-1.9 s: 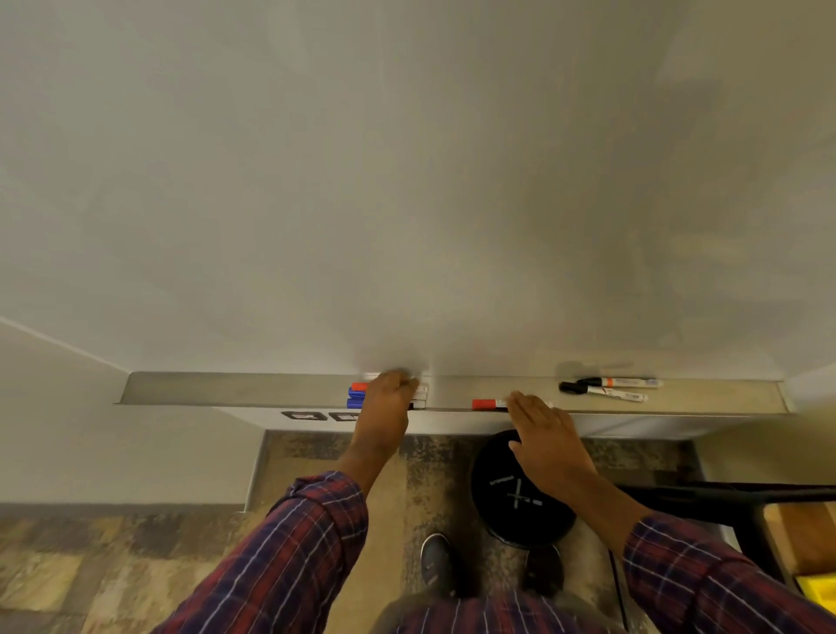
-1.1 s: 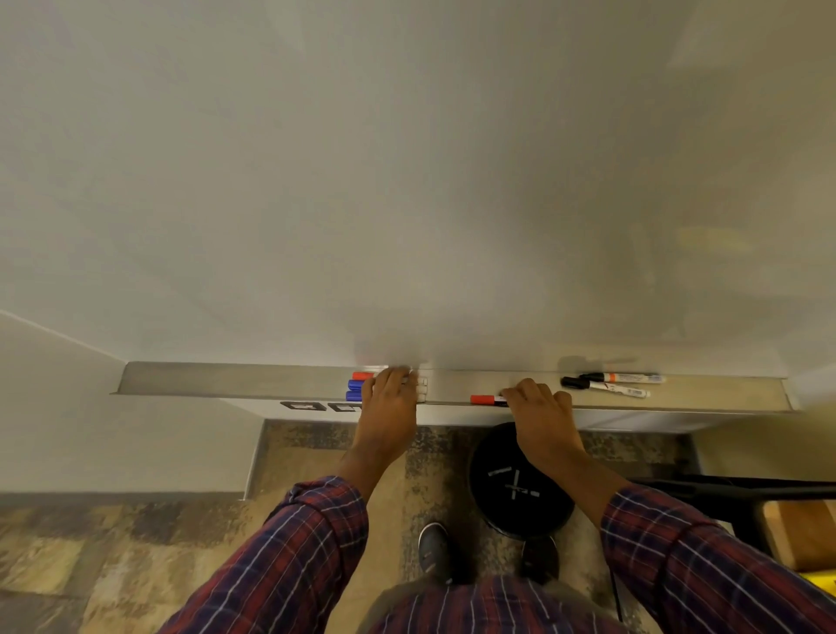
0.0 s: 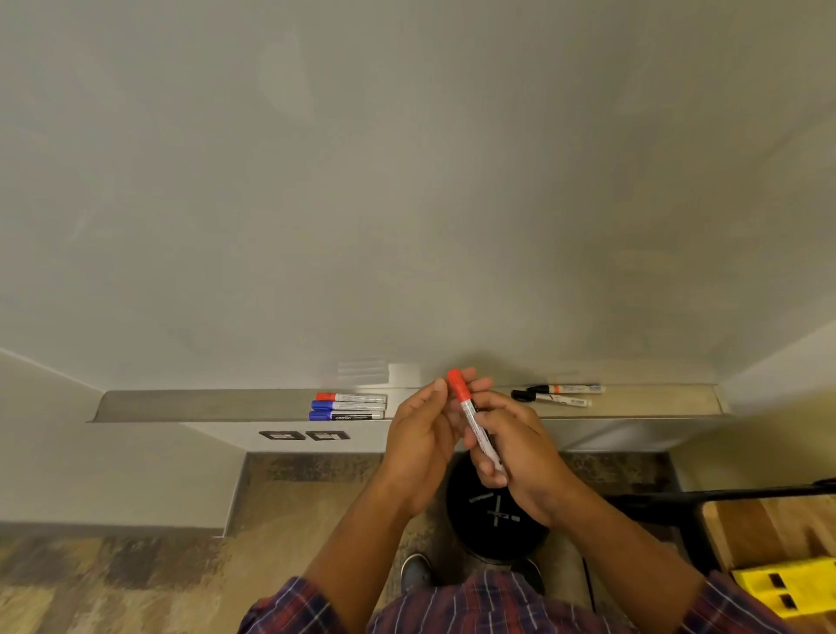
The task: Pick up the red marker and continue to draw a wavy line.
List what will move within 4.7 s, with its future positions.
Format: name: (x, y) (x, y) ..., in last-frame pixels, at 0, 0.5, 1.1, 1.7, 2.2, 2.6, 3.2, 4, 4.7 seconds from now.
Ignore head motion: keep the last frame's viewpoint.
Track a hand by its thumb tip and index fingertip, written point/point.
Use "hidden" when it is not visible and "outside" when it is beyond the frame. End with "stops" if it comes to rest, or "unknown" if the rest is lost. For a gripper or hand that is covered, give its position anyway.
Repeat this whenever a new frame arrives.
red marker with black-and-white label: (477, 424) (502, 437) (509, 459) (521, 476) (544, 451) (551, 452) (535, 414) (687, 23) hidden
red marker cap: (458, 384) (486, 398) (475, 387) (453, 406) (449, 412) (444, 415) hidden hidden hidden
left hand: (441, 386)/(473, 379) (478, 392)/(515, 391) (473, 385)/(499, 383) (458, 413)/(457, 402) (445, 415)/(450, 410) (431, 421)/(442, 412) (451, 412)/(434, 389) (392, 61)/outside unknown
right hand: (479, 417)/(456, 414) (495, 410)/(478, 444) (505, 425)/(494, 473) (516, 437)/(481, 470) (542, 423)/(507, 428) (549, 423)/(518, 423) (529, 402)/(526, 359) (554, 58)/outside unknown

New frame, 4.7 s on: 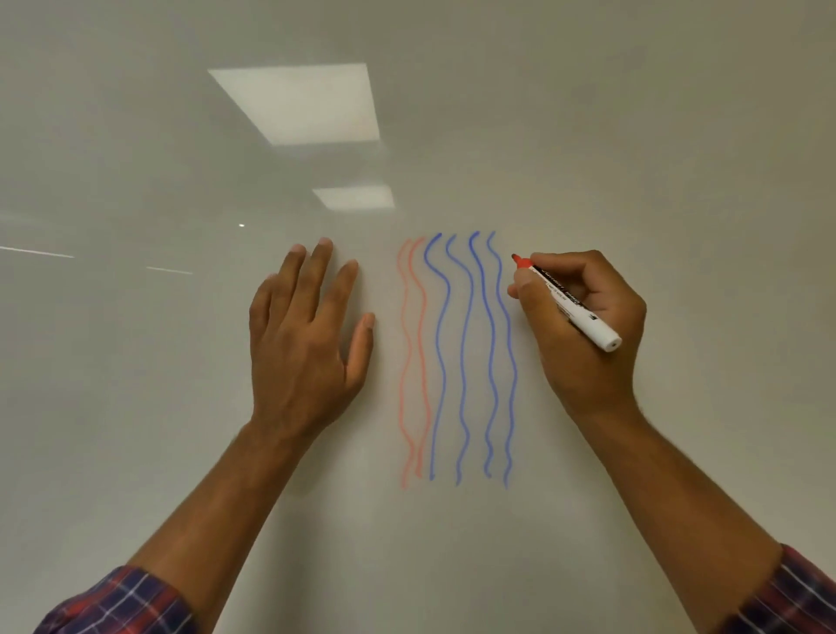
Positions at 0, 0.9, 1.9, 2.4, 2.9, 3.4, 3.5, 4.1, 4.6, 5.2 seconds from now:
red marker with black-and-white label: (568, 305) (573, 361) (587, 287) (573, 263) (596, 381) (594, 529) (594, 537) outside outside outside
left hand: (357, 316)/(337, 264) (355, 319)/(336, 261) (356, 323)/(338, 263) (356, 324)/(338, 265) (355, 322)/(339, 265) (358, 335)/(339, 285) (360, 358)/(340, 310) (399, 534)/(379, 480) outside outside
right hand: (532, 275)/(535, 269) (539, 343)/(546, 349) (554, 269)/(556, 261) (544, 249)/(545, 247) (564, 366)/(562, 362) (567, 508)/(567, 508) (565, 513)/(563, 512) outside/(518, 595) outside outside

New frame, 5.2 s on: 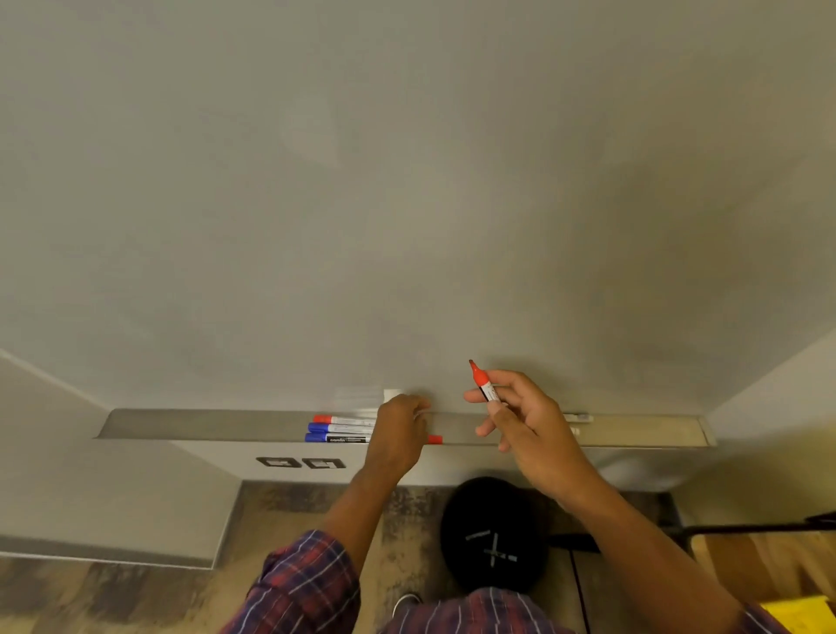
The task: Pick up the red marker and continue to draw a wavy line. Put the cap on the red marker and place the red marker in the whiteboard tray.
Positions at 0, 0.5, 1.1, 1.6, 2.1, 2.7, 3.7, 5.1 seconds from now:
red marker with black-and-white label: (494, 403) (501, 424) (503, 426) (489, 438) (486, 440) (477, 440) (436, 437) (411, 440)
red marker cap: (434, 439) (443, 420) (454, 400) (449, 396) (462, 413) (452, 418) (399, 428) (385, 437)
left hand: (416, 416)/(423, 411) (435, 447)/(438, 447) (447, 400)/(449, 401) (445, 397)/(457, 386) (450, 402)/(463, 387) (438, 409)/(450, 396) (461, 451)/(463, 434) (438, 450)/(437, 433)
right hand: (490, 401)/(479, 379) (496, 420)/(484, 398) (496, 423)/(489, 405) (481, 440)/(474, 425) (478, 439)/(472, 426) (468, 437)/(467, 431) (465, 442)/(472, 436) (494, 476)/(499, 432)

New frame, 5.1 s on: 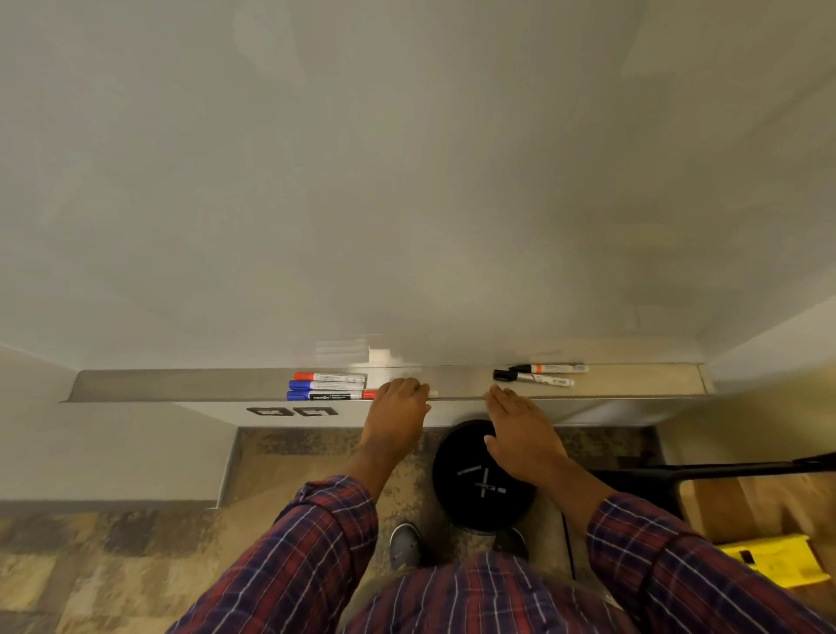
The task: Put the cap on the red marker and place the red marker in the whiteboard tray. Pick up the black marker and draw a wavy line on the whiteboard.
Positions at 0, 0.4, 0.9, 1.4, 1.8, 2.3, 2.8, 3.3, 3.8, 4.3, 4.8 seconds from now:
black marker with pink-striped label: (536, 378) (536, 378) (548, 393) (543, 388) (559, 420) (553, 440) (519, 447) (497, 445) (495, 463) (524, 456) (550, 433)
black marker cap: (504, 375) (504, 375) (515, 393) (508, 378) (516, 373) (514, 387) (489, 382) (471, 380) (435, 366) (439, 384) (462, 390)
left hand: (426, 404)/(425, 386) (455, 412)/(449, 383) (469, 429)/(471, 383) (491, 413)/(480, 373) (508, 381)/(531, 370) (505, 375)/(561, 372) (482, 366)/(523, 386) (465, 369)/(494, 371) (429, 368)/(456, 364) (445, 388)/(451, 379) (445, 390)/(461, 388)
right hand: (485, 429)/(490, 384) (525, 406)/(526, 381) (563, 410)/(550, 386) (545, 396)/(538, 387) (552, 411)/(537, 409) (537, 396)/(521, 446) (511, 396)/(497, 452) (485, 403)/(452, 444) (485, 411)/(470, 469) (516, 407)/(484, 437) (544, 398)/(510, 405)

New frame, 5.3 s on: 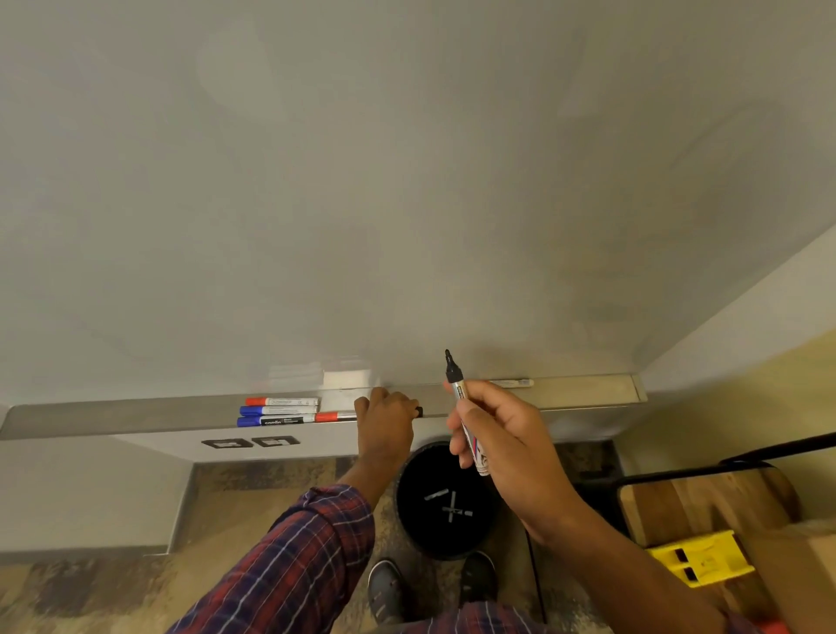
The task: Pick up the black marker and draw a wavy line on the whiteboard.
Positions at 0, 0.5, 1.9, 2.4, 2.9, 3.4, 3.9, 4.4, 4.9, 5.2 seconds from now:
black marker with pink-striped label: (466, 414) (455, 348) hidden hidden hidden outside hidden hidden hidden hidden
left hand: (399, 414)/(411, 416) (418, 401)/(417, 395) unknown
right hand: (462, 400)/(440, 391) (451, 347)/(453, 299) unknown

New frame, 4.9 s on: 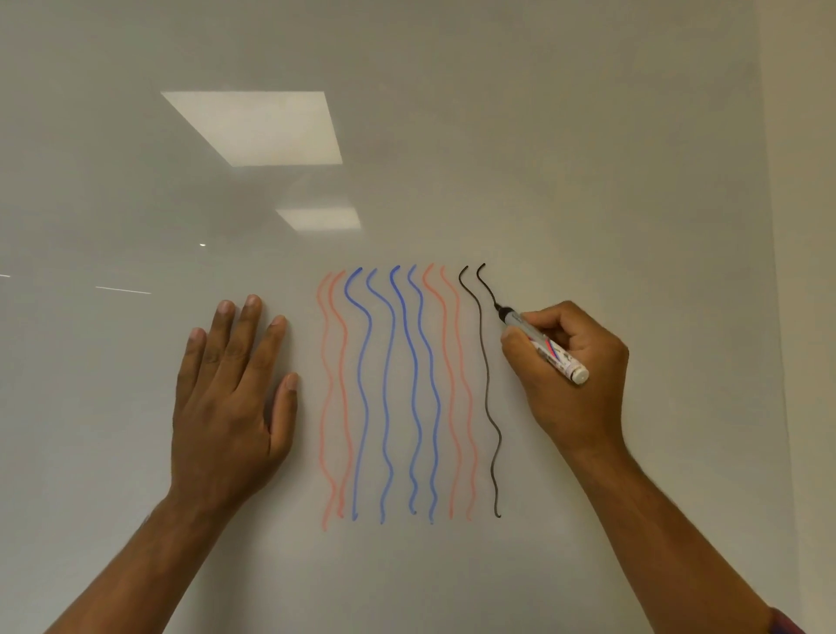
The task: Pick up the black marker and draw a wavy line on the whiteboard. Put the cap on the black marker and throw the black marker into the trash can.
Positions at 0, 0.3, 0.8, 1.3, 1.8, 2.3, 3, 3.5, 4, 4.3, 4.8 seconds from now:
black marker with pink-striped label: (542, 344) (552, 442) (557, 580) outside outside outside outside outside outside outside outside
left hand: (281, 376)/(266, 317) (281, 374)/(265, 317) (281, 378)/(267, 321) (290, 438)/(277, 383) outside/(348, 622) outside outside outside outside outside outside
right hand: (513, 333)/(519, 339) (520, 429)/(528, 434) (525, 563)/(535, 551) (511, 601)/(532, 575) outside outside outside outside outside outside outside

